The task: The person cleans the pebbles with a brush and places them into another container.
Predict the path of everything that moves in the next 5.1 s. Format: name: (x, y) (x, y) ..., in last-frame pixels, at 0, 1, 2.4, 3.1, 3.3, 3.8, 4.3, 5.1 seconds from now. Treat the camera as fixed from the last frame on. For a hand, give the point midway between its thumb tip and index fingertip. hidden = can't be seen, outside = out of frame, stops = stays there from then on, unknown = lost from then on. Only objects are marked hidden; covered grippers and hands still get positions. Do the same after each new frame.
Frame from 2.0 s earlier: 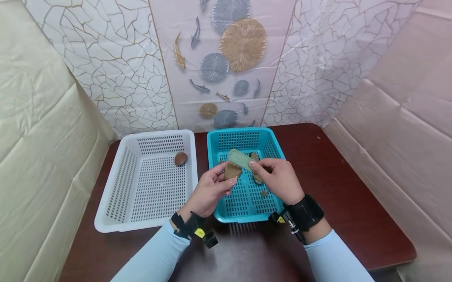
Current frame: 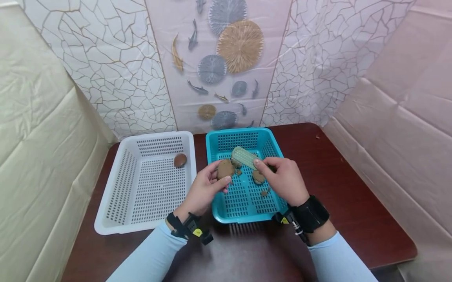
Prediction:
light green scrub brush: (246, 158) (245, 161) (246, 161) (247, 163) (234, 171) (234, 172) (238, 171) (231, 173)
olive-green pebble: (225, 170) (227, 166) (227, 174) (227, 178) (226, 181) stops
left hand: (234, 167) (232, 167) (234, 172) (235, 175) stops
right hand: (260, 168) (261, 171) (259, 171) (259, 172) (254, 175) stops

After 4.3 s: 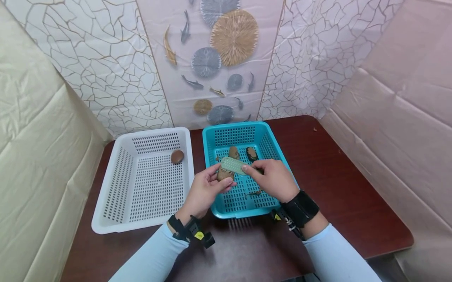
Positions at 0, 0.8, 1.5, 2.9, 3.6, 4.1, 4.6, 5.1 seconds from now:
light green scrub brush: (234, 166) (228, 168) (239, 164) (230, 170) (231, 165) (229, 165) (233, 156) (230, 158)
olive-green pebble: (225, 175) (223, 178) (226, 176) (220, 175) (221, 173) (217, 172) (191, 159) (148, 153)
left hand: (234, 170) (234, 171) (234, 176) (232, 171) (229, 172) (227, 170) (202, 156) (158, 154)

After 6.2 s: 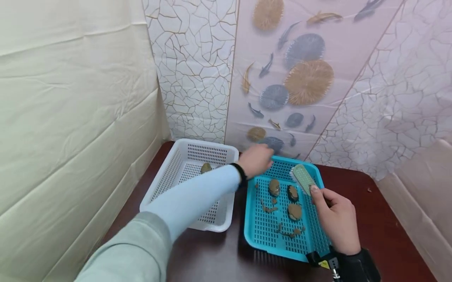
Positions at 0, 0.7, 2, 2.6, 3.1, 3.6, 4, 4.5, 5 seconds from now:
light green scrub brush: (304, 179) (312, 184) (309, 184) (289, 192) (294, 190) (287, 193) (282, 193) (286, 191) (289, 190)
brown oval mud-coated pebble: (274, 187) hidden (279, 174) (273, 198) (276, 199) (271, 199) (272, 201) stops
left hand: (274, 162) (286, 190) (291, 179) (289, 200) (289, 203) (286, 200) (285, 202) (286, 204) (287, 205)
right hand: (315, 194) (326, 199) (321, 196) (303, 202) (305, 201) (301, 202) (298, 202) (302, 202) (303, 201)

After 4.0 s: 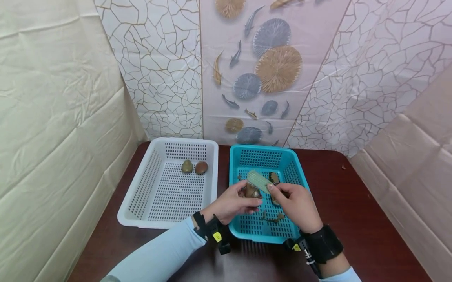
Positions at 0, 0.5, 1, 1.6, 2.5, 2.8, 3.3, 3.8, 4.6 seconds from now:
left hand: (264, 191) (266, 194) (267, 194) (263, 193) (259, 192) (257, 191) (256, 189) (257, 191) (254, 187)

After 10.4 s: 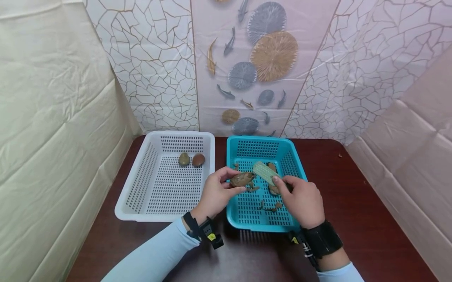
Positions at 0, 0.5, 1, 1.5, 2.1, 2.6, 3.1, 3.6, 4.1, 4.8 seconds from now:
light green scrub brush: (266, 174) (261, 175) (257, 178) (264, 175) (267, 174) (263, 173) (261, 176) (265, 175) (267, 174) (261, 174)

